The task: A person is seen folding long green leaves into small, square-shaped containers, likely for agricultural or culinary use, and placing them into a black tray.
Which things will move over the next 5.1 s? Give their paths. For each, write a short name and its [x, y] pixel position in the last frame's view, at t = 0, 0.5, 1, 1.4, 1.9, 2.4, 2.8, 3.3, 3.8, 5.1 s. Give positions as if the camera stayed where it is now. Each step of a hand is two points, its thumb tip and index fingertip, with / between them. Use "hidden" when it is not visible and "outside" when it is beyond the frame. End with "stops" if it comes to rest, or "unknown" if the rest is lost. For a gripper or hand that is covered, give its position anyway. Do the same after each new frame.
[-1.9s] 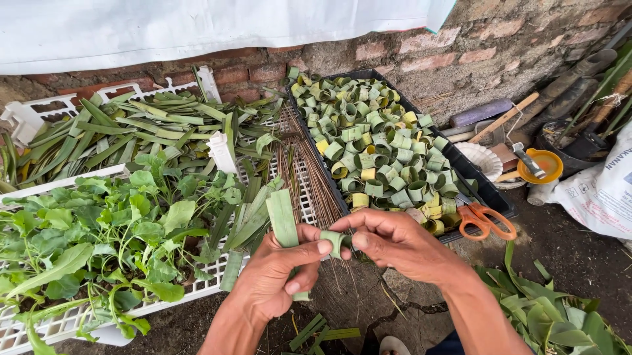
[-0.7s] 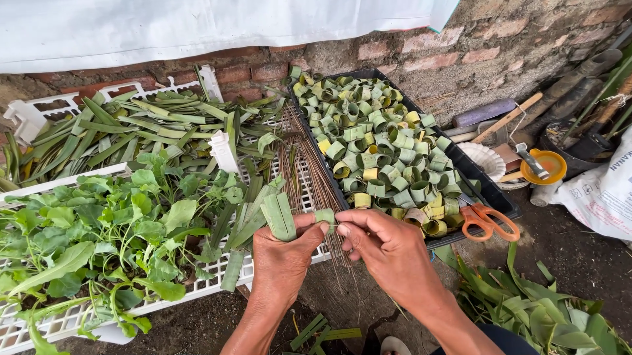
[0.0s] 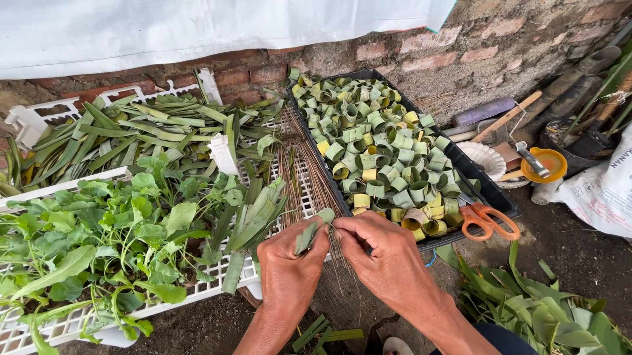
rolled green leaf ring: [325, 216] [326, 216] [331, 229] [336, 231] [337, 236] [335, 241] [335, 232] [346, 217] [344, 189] hidden
bunch of green leaf strips: [306, 237] [291, 232] [283, 225] [286, 231] [287, 230] [286, 232] [287, 229] [335, 238] [303, 191] [198, 214]
left hand: [326, 230]/[325, 219] [326, 234]/[329, 224] [332, 239]/[331, 236] [329, 235]/[332, 237] [335, 242]/[338, 245] [333, 246]/[330, 253] [331, 237]/[334, 241] [332, 244]/[336, 226] [345, 193]/[342, 195] [208, 223]/[222, 202]
right hand: [341, 244]/[333, 220] [343, 234]/[332, 221] [352, 243]/[337, 231] [358, 243]/[342, 229] [358, 244]/[343, 230] [356, 249]/[340, 238] [355, 244]/[341, 231] [352, 230]/[343, 225] [397, 194]/[394, 196] [490, 204]/[506, 175]

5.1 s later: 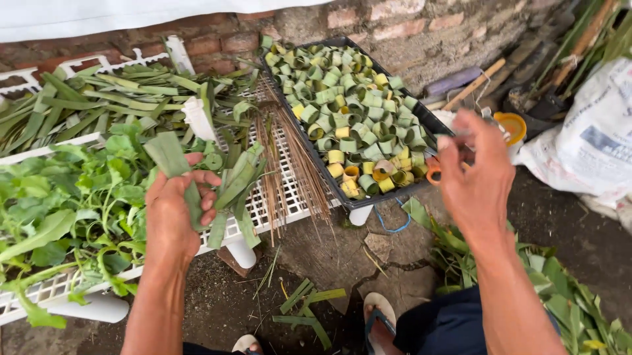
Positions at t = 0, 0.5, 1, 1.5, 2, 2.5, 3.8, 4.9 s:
bunch of green leaf strips: [177, 170] [158, 157] [159, 151] [165, 149] [185, 148] [173, 146] [195, 151] [197, 143]
left hand: [188, 177]/[199, 158] [173, 180]/[189, 163] [166, 177]/[185, 157] [175, 174]/[193, 156] [190, 174]/[206, 156] [182, 175]/[199, 158] [198, 173]/[215, 176] [200, 171]/[209, 154]
right hand: [444, 142]/[457, 115] [270, 179]/[237, 158] [255, 163]/[245, 164] [253, 156]/[242, 146] [284, 170]/[283, 176] [296, 192]/[306, 205] [320, 225]/[327, 225] [285, 135]/[285, 144]

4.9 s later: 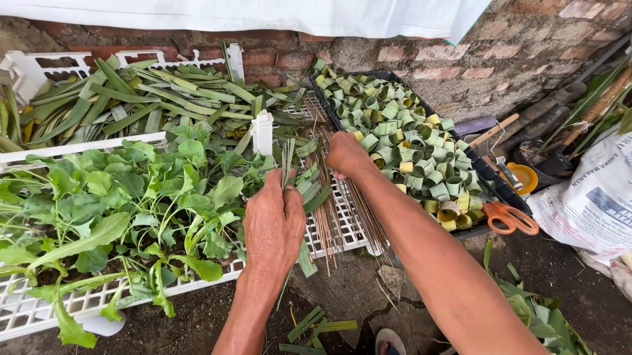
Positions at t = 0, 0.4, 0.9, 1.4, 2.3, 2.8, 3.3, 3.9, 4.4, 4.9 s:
bunch of green leaf strips: [286, 164] [286, 162] [308, 171] [311, 182] [303, 182] [310, 181] stops
thin brown stick: hidden hidden hidden [402, 222] [397, 233] [394, 233] [365, 211] hidden hidden hidden
left hand: [287, 194]/[292, 176] [287, 191]/[292, 174] [311, 195]/[310, 188] [338, 202]/[323, 205] [305, 206]/[299, 212] [318, 201]/[305, 200] [319, 201]/[314, 204] [305, 196]/[298, 196] stops
right hand: [332, 160]/[332, 170] [339, 163]/[344, 172] [388, 205]/[377, 202] [406, 222]/[396, 222] [399, 223]/[390, 224] [398, 227]/[386, 217] [359, 204]/[352, 199] [319, 217]/[330, 231] [342, 213]/[339, 219] [336, 222]/[339, 232]

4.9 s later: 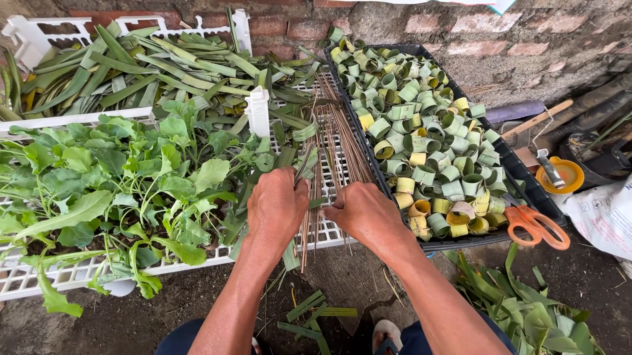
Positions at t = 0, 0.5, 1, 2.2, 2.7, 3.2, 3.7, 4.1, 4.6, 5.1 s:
bunch of green leaf strips: [306, 165] [305, 163] [318, 168] [327, 212] [318, 253] [300, 240] [281, 181] [277, 160] [308, 162] [352, 190]
thin brown stick: hidden [340, 202] [338, 213] [347, 187] [340, 209] [322, 222] [312, 155] [305, 116] [329, 150] [405, 184]
brownish leaf scrap: hidden hidden hidden [392, 38] [422, 85] [422, 85] [387, 81] [378, 72] hidden hidden
left hand: [302, 184]/[298, 184] [311, 181]/[301, 177] [329, 190]/[324, 205] [352, 249]/[344, 256] [338, 286]/[332, 291] [321, 270]/[322, 271] [305, 192]/[317, 194] [310, 171]/[321, 172] [343, 180]/[354, 178] [382, 224]/[372, 218]
right hand: [329, 214]/[331, 225] [343, 214]/[344, 224] [338, 227]/[339, 234] [349, 171]/[348, 175] [358, 163]/[351, 161] [375, 150]/[366, 132] [397, 96]/[404, 105] [379, 94]/[381, 104] [391, 177]/[384, 159] [401, 278]/[406, 280]

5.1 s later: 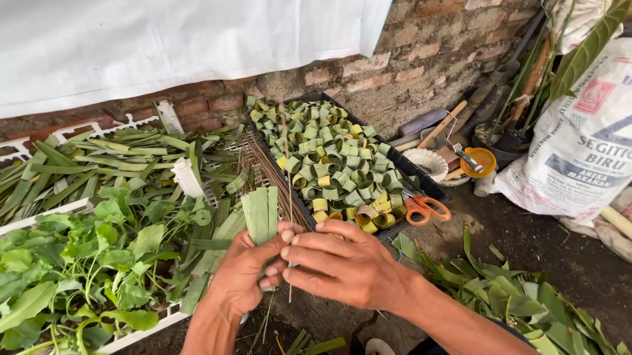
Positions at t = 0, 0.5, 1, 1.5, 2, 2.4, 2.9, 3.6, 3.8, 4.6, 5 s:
bunch of green leaf strips: [261, 219] [256, 218] [261, 228] [279, 243] [272, 247] [269, 237] [254, 233] [253, 241] [250, 237] [266, 242] [264, 236]
single green leaf strip: hidden hidden [287, 226] [310, 251] [309, 256] [325, 226] [307, 233] [304, 244] [301, 246] [302, 237] [302, 241]
left hand: [290, 240]/[286, 237] [267, 214]/[283, 196] [291, 220]/[297, 217] [312, 238]/[324, 241] [312, 251]/[315, 257] [306, 240]/[321, 245] [295, 234]/[297, 225] [283, 234]/[311, 231] [292, 236]/[306, 237] [308, 245]/[302, 246] [307, 245]/[299, 253]
right hand: [289, 273]/[289, 271] [374, 204]/[362, 190] [324, 222]/[323, 200] [326, 211]/[315, 200] [329, 211]/[319, 201] [331, 218]/[325, 204] [323, 236]/[308, 229] [314, 240]/[309, 228] [309, 243]/[306, 234] [312, 238]/[307, 229] [316, 244]/[308, 227]

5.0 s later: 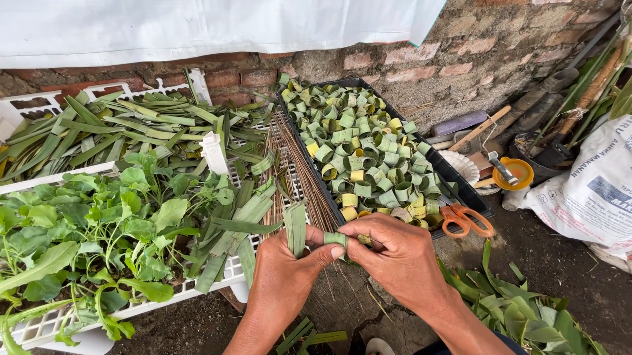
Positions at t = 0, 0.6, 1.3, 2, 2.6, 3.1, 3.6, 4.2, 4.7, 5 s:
bunch of green leaf strips: [295, 229] [298, 229] [287, 229] [291, 226] [293, 229] [287, 225] [294, 228] [289, 230] [276, 225] [270, 221]
single green leaf strip: [336, 241] [336, 244] [333, 240] [333, 234] [337, 236] [330, 227] [334, 224] [326, 221] [322, 221] [316, 218]
thin brown stick: hidden hidden [386, 260] [363, 266] [372, 270] [369, 267] [375, 270] [370, 273] [358, 260] hidden
left hand: [340, 246]/[330, 253] [339, 247]/[339, 250] [336, 243]/[332, 243] [340, 242]/[324, 241] [344, 248]/[332, 246] [334, 234]/[334, 228] [332, 234]/[333, 227] [327, 233]/[323, 220] [320, 229]/[322, 215] [316, 225]/[313, 211]
right hand: [351, 247]/[344, 226] [346, 246]/[342, 239] [345, 238]/[339, 231] [351, 228]/[324, 221] [348, 234]/[332, 229] [345, 230]/[338, 231] [343, 226]/[338, 229] [332, 226]/[331, 226] [341, 228]/[330, 213] [355, 219]/[333, 204]

